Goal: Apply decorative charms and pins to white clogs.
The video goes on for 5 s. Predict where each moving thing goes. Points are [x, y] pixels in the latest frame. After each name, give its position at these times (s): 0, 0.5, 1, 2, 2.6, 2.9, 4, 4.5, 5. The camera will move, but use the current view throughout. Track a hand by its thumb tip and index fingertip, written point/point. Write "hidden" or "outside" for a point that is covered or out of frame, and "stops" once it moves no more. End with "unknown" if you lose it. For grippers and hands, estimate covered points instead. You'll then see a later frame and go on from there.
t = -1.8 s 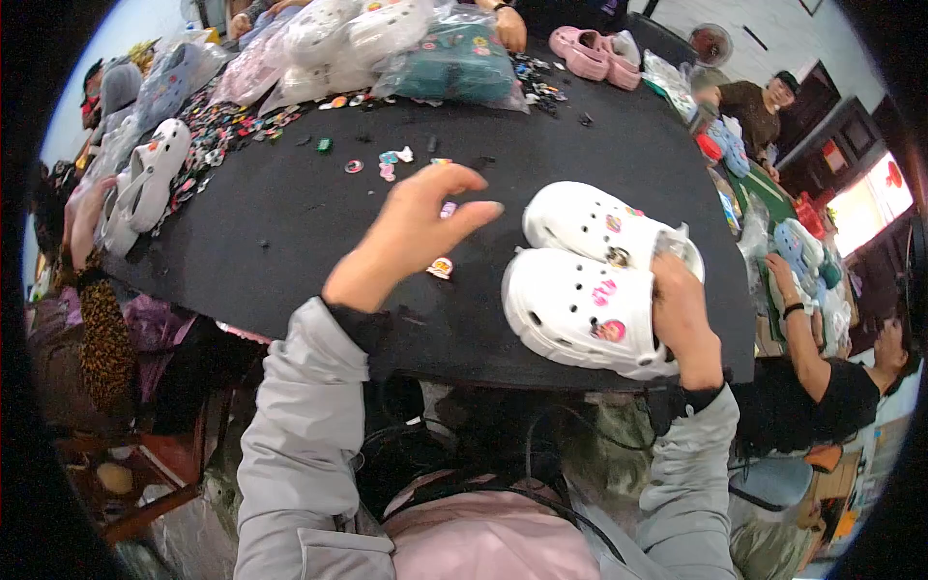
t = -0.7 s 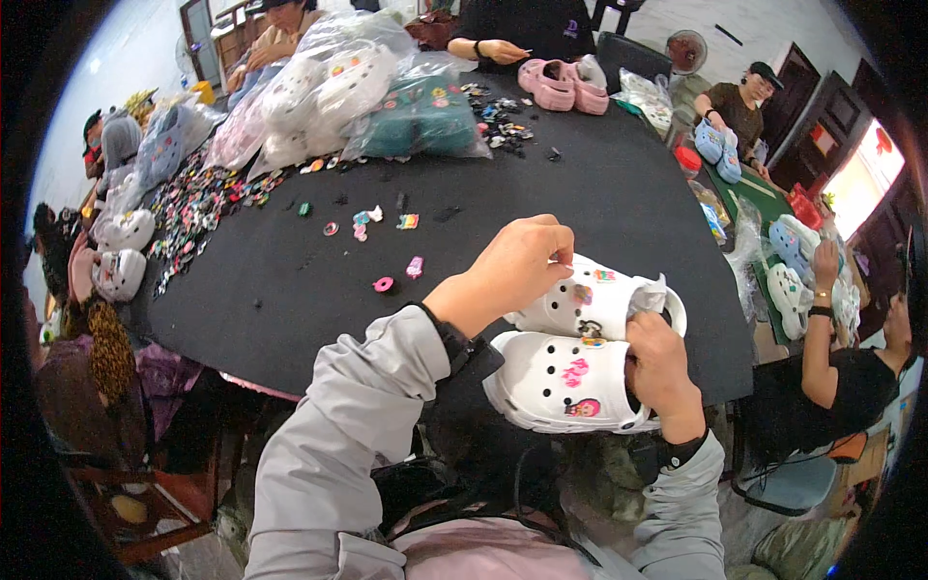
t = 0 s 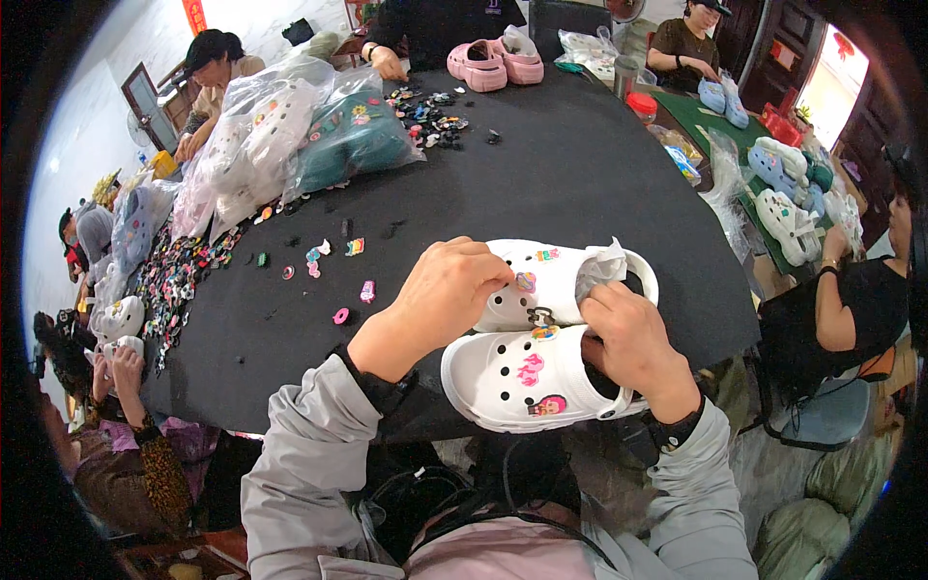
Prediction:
pink donut charm: [341, 315] [341, 315] [341, 315] [341, 315] [348, 324] [499, 365] [506, 362] stops
left hand: [501, 285]/[506, 278] [497, 299]/[531, 272] [487, 300]/[517, 268] [299, 264]/[295, 251] [354, 319]/[345, 315] [499, 369]/[489, 357] [490, 370]/[492, 365] [474, 404]/[486, 377] [480, 398]/[480, 382]
right hand: [578, 341]/[589, 320] [585, 340]/[591, 321] [598, 341]/[602, 322] [592, 335]/[601, 314] [590, 333]/[597, 311] [585, 335]/[594, 313] [571, 335]/[587, 314] stops

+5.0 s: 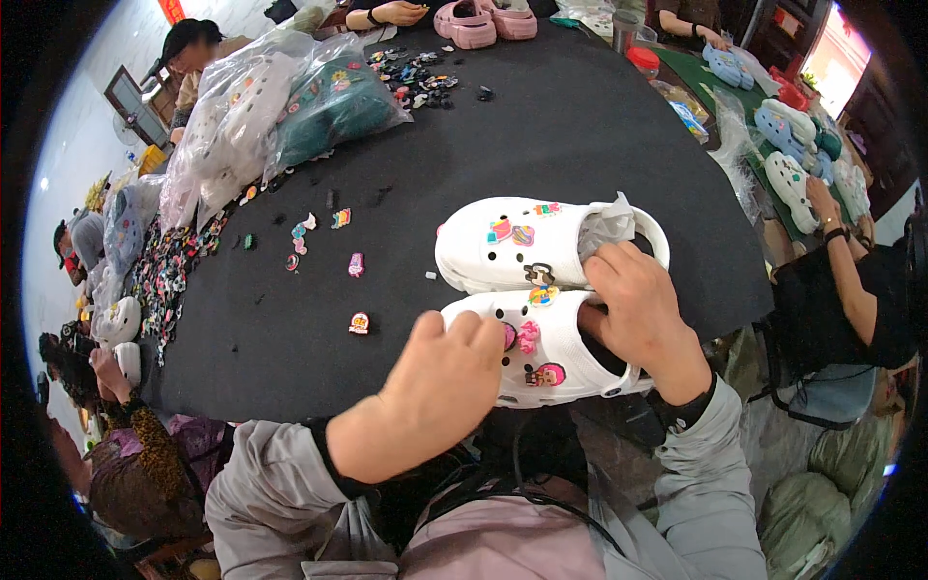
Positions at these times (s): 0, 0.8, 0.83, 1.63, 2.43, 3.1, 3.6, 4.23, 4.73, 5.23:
pair of white clogs with pink cartoon charms: [545, 297] [540, 295] [540, 294] [537, 291] [500, 292] [500, 299] [707, 171] [802, 145] [738, 147] [755, 198]
pink donut charm: [508, 335] [502, 336] [501, 335] [496, 335] [495, 337] [494, 337] [647, 180] hidden hidden hidden
left hand: [478, 377]/[477, 359] [482, 346]/[487, 333] [484, 346]/[487, 333] [491, 358]/[493, 339] [467, 370]/[486, 350] [468, 371]/[488, 348] [453, 409]/[458, 361] [480, 423]/[479, 357] [492, 421]/[489, 356] [500, 400]/[498, 334]
right hand: [578, 309]/[593, 282] [575, 307]/[593, 283] [574, 306]/[592, 282] [573, 305]/[590, 280] [553, 310]/[572, 280] [554, 312]/[574, 283] [737, 216]/[740, 198] [795, 227]/[798, 221] [746, 209]/[752, 194] unknown

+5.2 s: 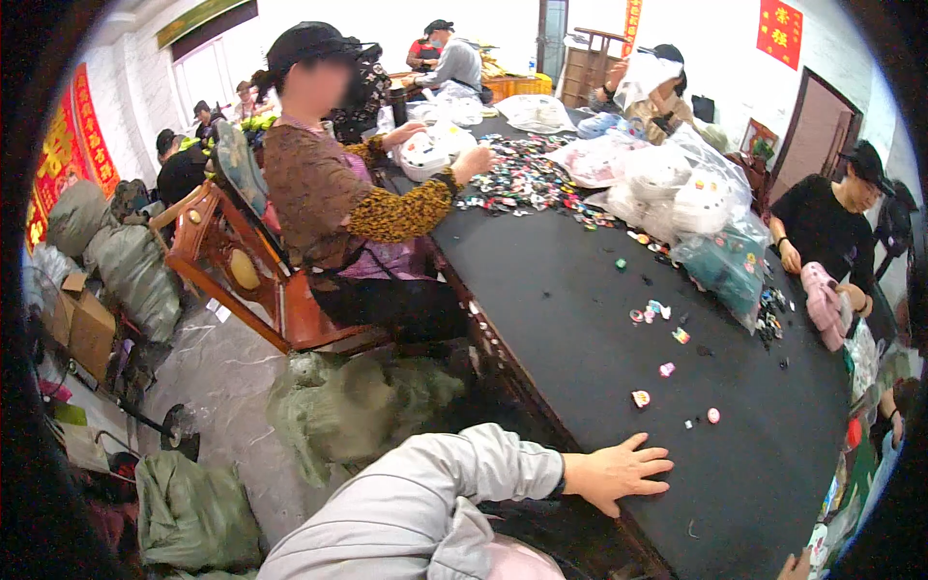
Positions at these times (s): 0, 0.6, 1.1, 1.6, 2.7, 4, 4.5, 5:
white clog with blue flower charm: hidden hidden hidden hidden hidden hidden [320, 381] [374, 257]
white clog with pink and rainbow charms: hidden hidden hidden hidden hidden hidden [291, 378] [306, 254]
clear plastic bag: hidden hidden hidden hidden hidden hidden [309, 380] [342, 262]
left hand: [610, 516]/[668, 487] [348, 336]/[351, 329] [321, 426]/[304, 420] [402, 423]/[402, 408] [356, 449]/[346, 436] [435, 315]/[431, 319] [283, 368]/[288, 375] [282, 312]/[280, 291]

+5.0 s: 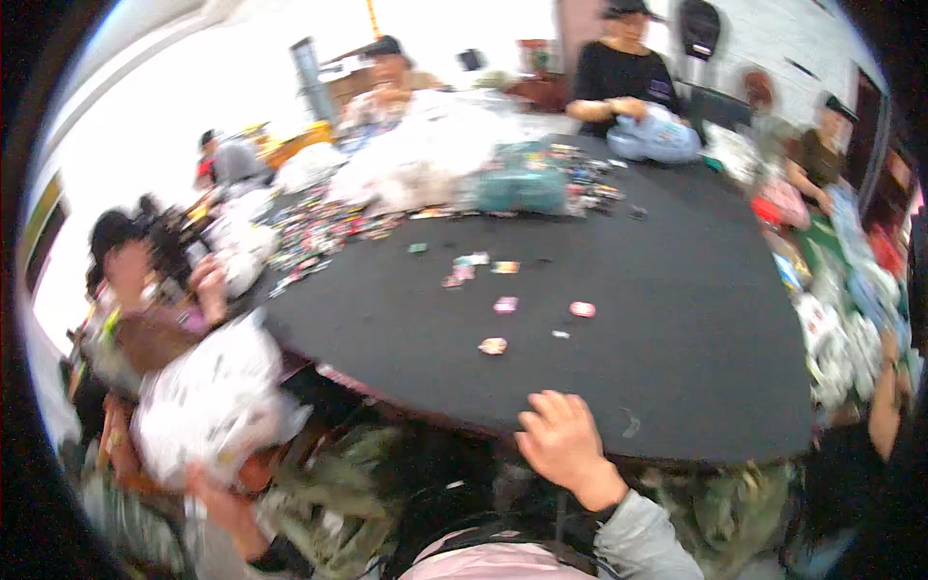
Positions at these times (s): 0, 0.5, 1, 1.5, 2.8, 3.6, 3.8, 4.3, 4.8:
white clog with blue flower charm: [232, 384] [666, 381] [613, 373] [613, 320] [571, 345] [570, 333] [571, 336] [586, 368] [618, 328]
white clog with pink and rainbow charms: [188, 413] [564, 365] [583, 374] [562, 368] [547, 361] [552, 361] [554, 358] [535, 396] [602, 404]
clear plastic bag: [215, 403] [596, 347] [594, 368] [584, 348] [564, 347] [575, 361] [566, 362] [566, 379] [609, 362]
left hand: [202, 468]/[193, 453] [445, 368]/[472, 348] [576, 373]/[566, 352] [536, 413]/[512, 358] [558, 373]/[526, 332] [546, 368]/[528, 345] [549, 353]/[534, 336] [526, 407]/[513, 385] [583, 444]/[594, 408]
right hand: [524, 436]/[529, 417] [720, 433]/[746, 401] [671, 456]/[703, 410] [671, 466]/[695, 432] [647, 375]/[659, 347] [641, 394]/[645, 352] [642, 413]/[651, 371] [668, 426]/[673, 406] [744, 364]/[746, 348]

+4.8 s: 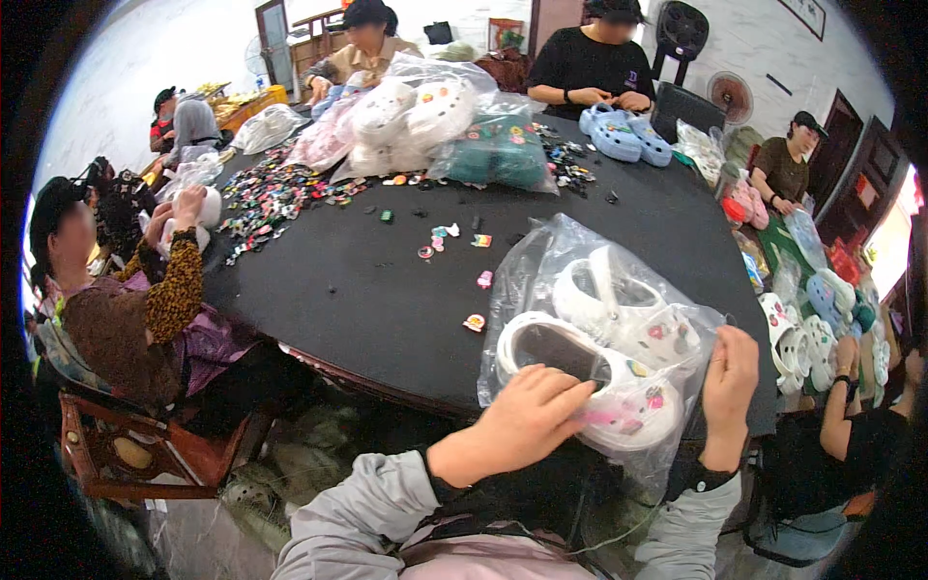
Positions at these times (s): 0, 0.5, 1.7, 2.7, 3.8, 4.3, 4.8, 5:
white clog with blue flower charm: [626, 307] [647, 311] [550, 198] [576, 283] stops
white clog with pink and rainbow charms: [594, 383] [595, 378] [535, 300] [619, 353] [619, 353] [619, 353] [638, 325] [634, 315]
clear plastic bag: [597, 341] [609, 350] [751, 420] [615, 310] [519, 203] [666, 285] [626, 354] [619, 346]
left hand: [578, 424]/[592, 387] [535, 305]/[541, 275] [497, 281]/[496, 267] [681, 307]/[685, 229] [480, 194]/[529, 174] [577, 305]/[581, 295] [601, 422]/[614, 385] [610, 410]/[621, 381]
right hand: [723, 346]/[725, 332] [698, 390]/[720, 370] [833, 445]/[841, 438] [728, 280]/[798, 169] [552, 360]/[499, 307] [664, 322]/[700, 263] [652, 350]/[653, 335] [644, 319]/[649, 308]

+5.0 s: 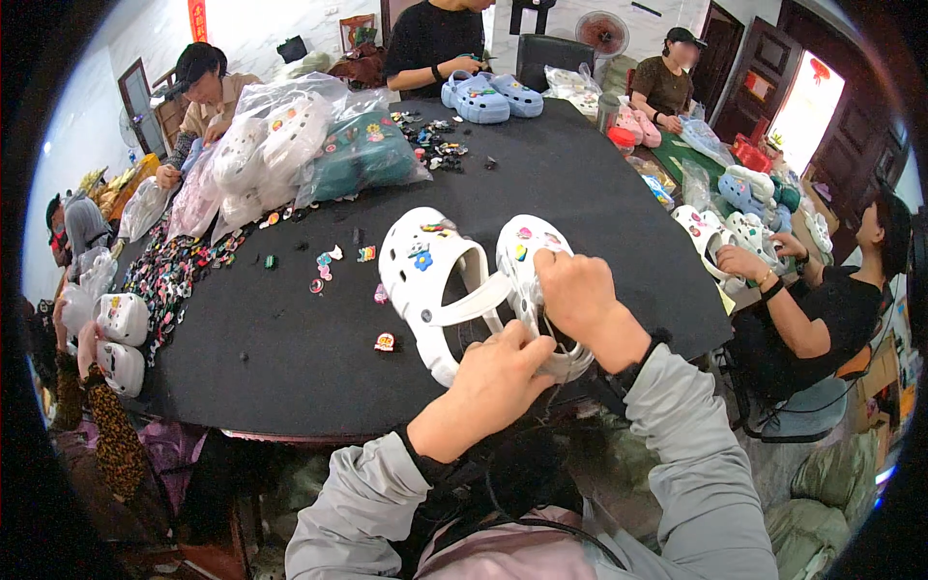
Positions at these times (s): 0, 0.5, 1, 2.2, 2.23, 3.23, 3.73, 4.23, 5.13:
white clog with blue flower charm: [435, 290] [435, 290] [435, 290] [473, 345] [480, 342] [551, 331] [534, 341] [534, 351] [563, 346]
white clog with pink and rainbow charms: [536, 283] [531, 276] [532, 287] [520, 260] [523, 258] [546, 264] [534, 262] [540, 268] [533, 282]
clear plastic bag: [534, 316] [533, 288] [550, 273] hidden hidden hidden hidden hidden hidden
orange and pink cartoon charm: [384, 342] [384, 342] [384, 342] [384, 342] [384, 342] [384, 342] [384, 342] [382, 343] [529, 373]
left hand: [547, 383]/[547, 353] [537, 379]/[534, 356] [487, 383]/[486, 364] [520, 431]/[505, 398] [520, 430]/[508, 400] [492, 275]/[470, 244] [342, 284]/[331, 265] [369, 343]/[366, 333] [520, 385]/[518, 368]
right hand: [550, 281]/[551, 268] [545, 330]/[543, 308] [510, 316]/[546, 306] [576, 338]/[572, 299] [586, 334]/[577, 296] [640, 319]/[642, 312] [595, 318]/[600, 261] [592, 309]/[598, 291] [576, 324]/[582, 301]

